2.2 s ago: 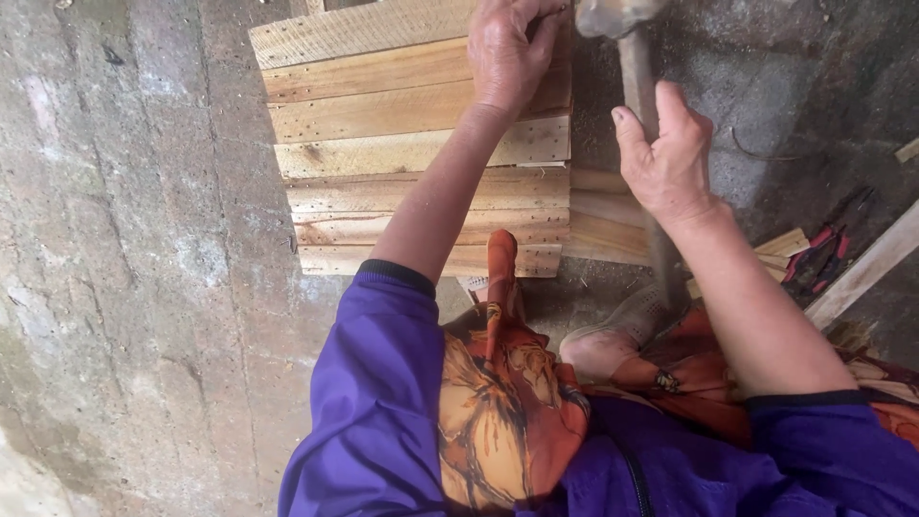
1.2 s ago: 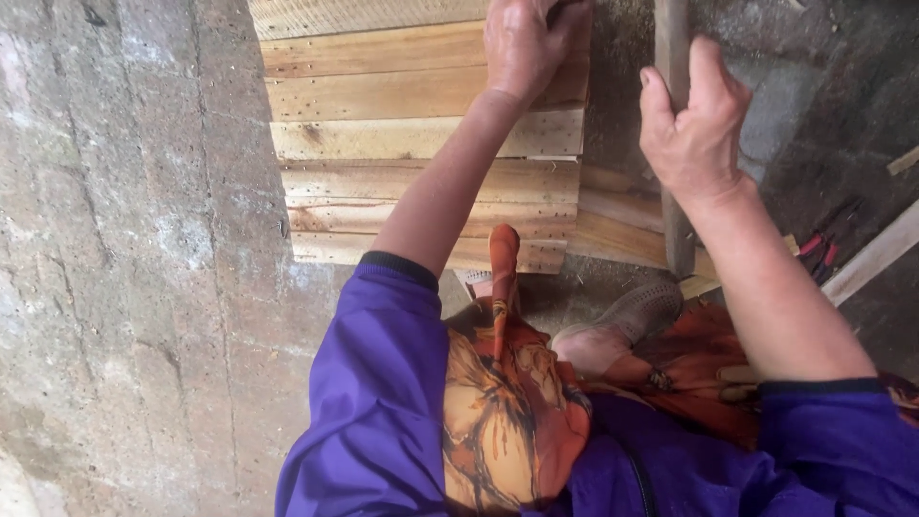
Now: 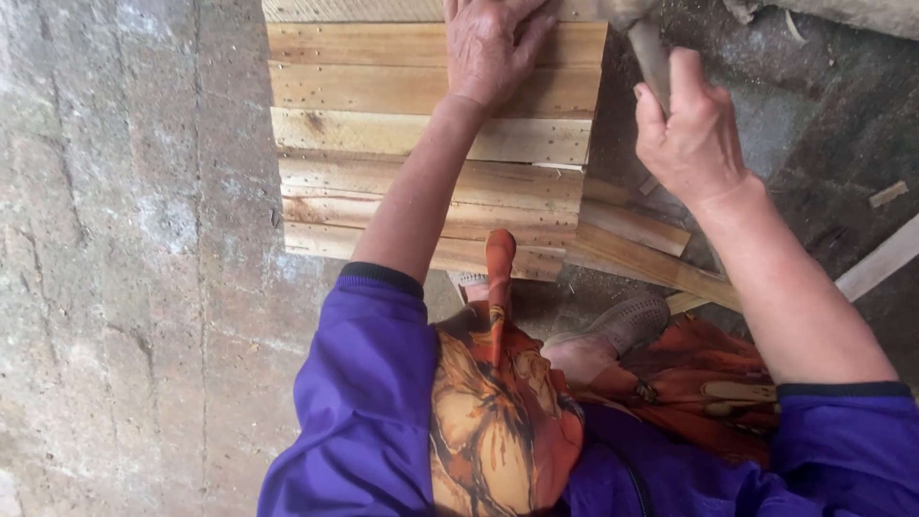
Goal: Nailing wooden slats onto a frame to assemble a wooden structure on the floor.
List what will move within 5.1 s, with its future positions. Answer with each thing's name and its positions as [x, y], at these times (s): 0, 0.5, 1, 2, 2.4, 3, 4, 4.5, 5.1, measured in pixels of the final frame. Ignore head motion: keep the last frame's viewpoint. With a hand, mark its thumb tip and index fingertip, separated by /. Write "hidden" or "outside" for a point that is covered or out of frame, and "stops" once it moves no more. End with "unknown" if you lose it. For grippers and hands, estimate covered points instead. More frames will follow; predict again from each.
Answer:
wooden-handled hammer: [661, 89] [686, 61] [678, 68] [637, 90] [648, 53] [678, 50] [655, 210] [676, 186] [672, 186]
slatted wooden structure: [431, 115] [431, 109] [433, 111] [436, 115] [438, 116] [437, 106] [454, 113] stops
right hand: [649, 79]/[657, 73] [667, 66]/[681, 67] [659, 80]/[674, 80] [626, 79]/[637, 85] [635, 42]/[643, 51] [659, 46]/[667, 47] [638, 198]/[645, 207] [661, 182]/[668, 191] [663, 186]/[666, 195]

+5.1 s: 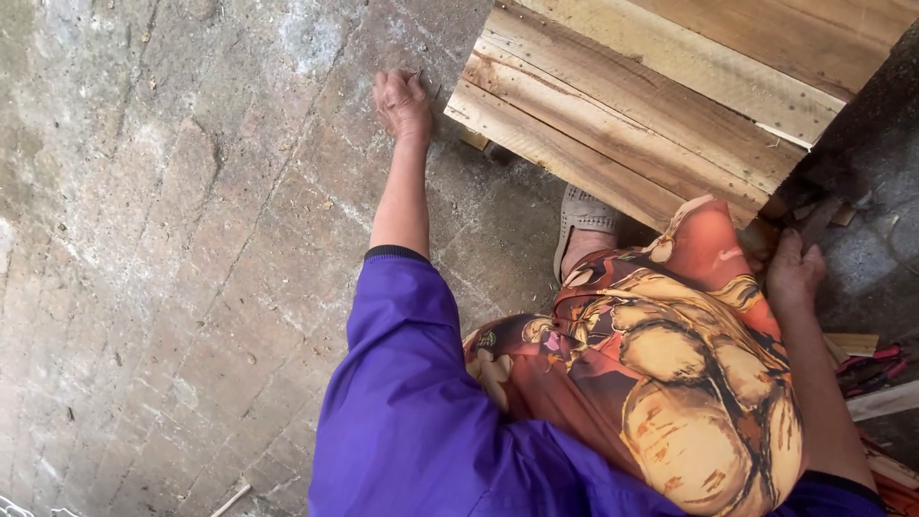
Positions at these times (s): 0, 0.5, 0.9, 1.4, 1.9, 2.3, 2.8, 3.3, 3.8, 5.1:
wooden-handled hammer: [807, 237] [793, 265] [805, 268] [813, 267] [815, 269] [821, 269] [816, 269] [852, 265] stops
slatted wooden structure: [682, 46] [682, 46] [682, 46] [682, 46] [682, 46] [682, 46] [682, 46] [682, 46] [674, 67] [700, 60]
small metal nail: hidden hidden [868, 58] outside [900, 69] [892, 73] hidden hidden hidden hidden
left hand: [409, 78]/[413, 83] [442, 70]/[412, 39] [848, 67]/[857, 60] outside [887, 78]/[899, 70] [885, 79]/[888, 73] [915, 79]/outside outside outside outside
right hand: [795, 233]/[788, 243] [767, 242]/[762, 252] [786, 257]/[779, 264] [785, 260]/[782, 267] [789, 259]/[786, 265] [790, 262]/[789, 266] [788, 261]/[786, 265] [868, 161]/[863, 148] [872, 116]/[862, 147] [868, 141]/[866, 143]

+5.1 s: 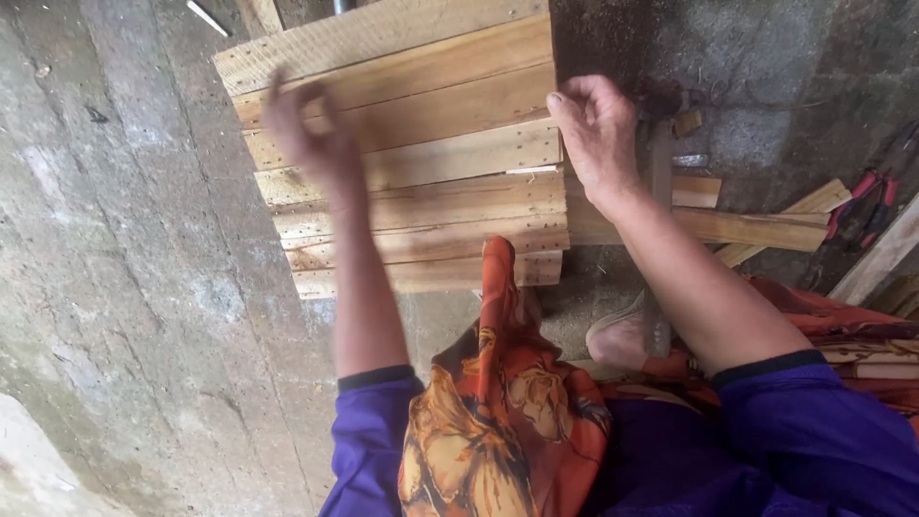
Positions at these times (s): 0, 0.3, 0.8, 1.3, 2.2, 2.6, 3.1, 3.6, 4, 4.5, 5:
slatted wooden structure: [405, 146] [409, 148] [385, 157] [419, 147] [417, 141] stops
left hand: [330, 94]/[325, 91] [252, 185]/[254, 191] [203, 204]/[212, 219] [255, 220]/[260, 226] [290, 142]/[292, 150] [544, 70]/[545, 65] [535, 65]/[538, 54] [548, 77]/[551, 67] [544, 78]/[550, 66] [548, 78]/[548, 69] [549, 78]/[545, 76]
right hand: [549, 107]/[555, 105] [542, 128]/[548, 122] [551, 125]/[560, 113] [561, 85]/[568, 69] [542, 106]/[549, 95] [547, 100]/[550, 90] [544, 105]/[551, 90] [546, 110]/[554, 87] [546, 67]/[551, 68] [549, 75]/[553, 77] [640, 183]/[653, 171]

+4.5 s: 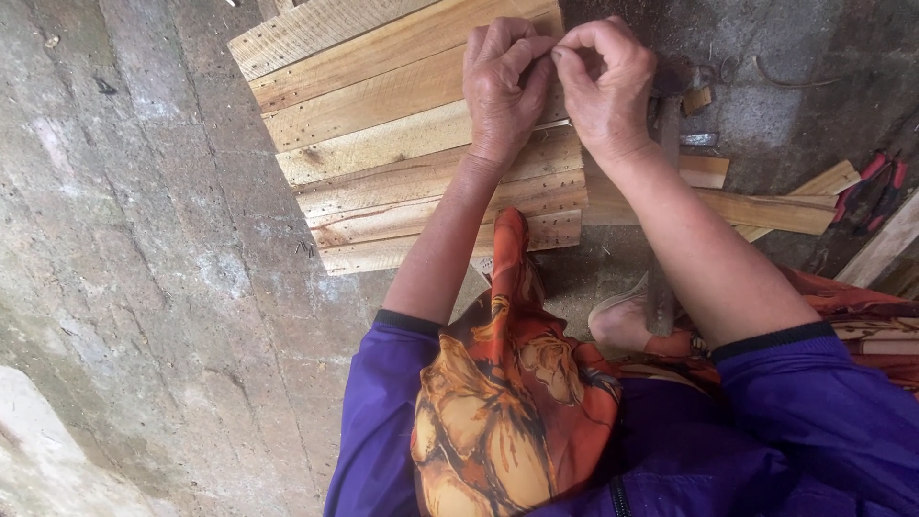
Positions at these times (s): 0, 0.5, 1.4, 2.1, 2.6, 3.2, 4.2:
wooden-handled hammer: [669, 146] [664, 159] [620, 166] [555, 203] stops
small metal nail: [554, 50] hidden hidden [542, 69] [565, 88] [560, 62] hidden
left hand: [556, 55]/[556, 44] [557, 54]/[553, 52] [551, 55]/[545, 60] [527, 77]/[541, 72] [551, 97]/[561, 87] [539, 94]/[534, 72] [546, 57]/[546, 49]
right hand: [557, 52]/[560, 53] [645, 165]/[659, 154] [655, 149]/[673, 117] [648, 147]/[667, 129] [568, 100]/[572, 92] [573, 58]/[574, 72] [650, 147]/[677, 128]

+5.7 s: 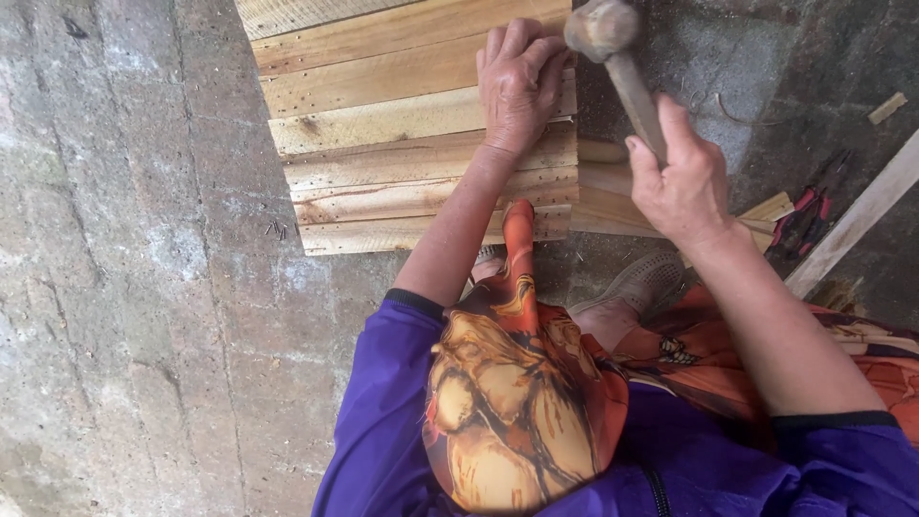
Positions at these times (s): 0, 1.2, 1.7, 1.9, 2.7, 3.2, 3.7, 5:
wooden-handled hammer: [642, 115] [628, 135] [617, 128] [630, 115] [603, 129] [609, 120] [618, 127] [623, 129]
left hand: [563, 51]/[564, 44] [562, 60]/[560, 58] [559, 58]/[559, 57] [558, 64]/[558, 55] [560, 95]/[525, 38] [561, 96]/[526, 40] stops
right hand: [639, 131]/[644, 104] [635, 138]/[640, 116] [634, 134]/[638, 105] [641, 130]/[642, 102] [638, 133]/[633, 101] [639, 130]/[635, 99] [636, 139]/[635, 109] [630, 136]/[632, 126]

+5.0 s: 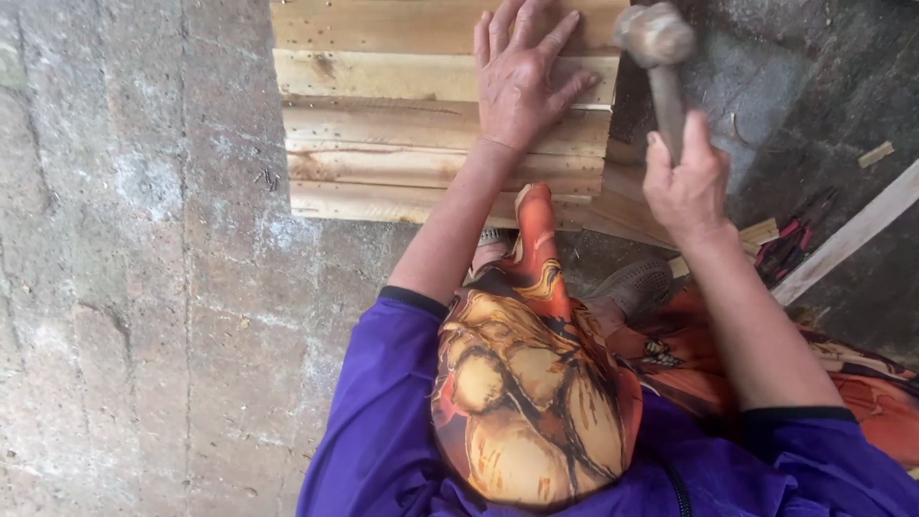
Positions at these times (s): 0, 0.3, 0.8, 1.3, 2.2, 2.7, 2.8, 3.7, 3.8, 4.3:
wooden-handled hammer: [671, 121] [710, 118] [674, 166] [690, 147] [700, 153] stops
slatted wooden structure: [445, 57] [448, 62] [450, 72] [436, 78] [455, 67] [465, 60] [466, 45] stops
left hand: [596, 80]/[573, 17] [594, 82]/[569, 17] [311, 58]/[253, 46] [296, 91]/[292, 102] [305, 96]/[299, 112] [297, 88]/[277, 82] [274, 118]/[254, 110] [265, 178]/[263, 182] [262, 180]/[262, 184] [346, 128]/[353, 132]
right hand: [662, 132]/[666, 123] [685, 148]/[688, 142] [663, 165]/[660, 169] [660, 134]/[672, 113] [611, 88]/[615, 77] [610, 102]/[619, 92] [620, 100]/[625, 93] [649, 125]/[655, 103] [647, 128]/[654, 106] [591, 119]/[588, 104]

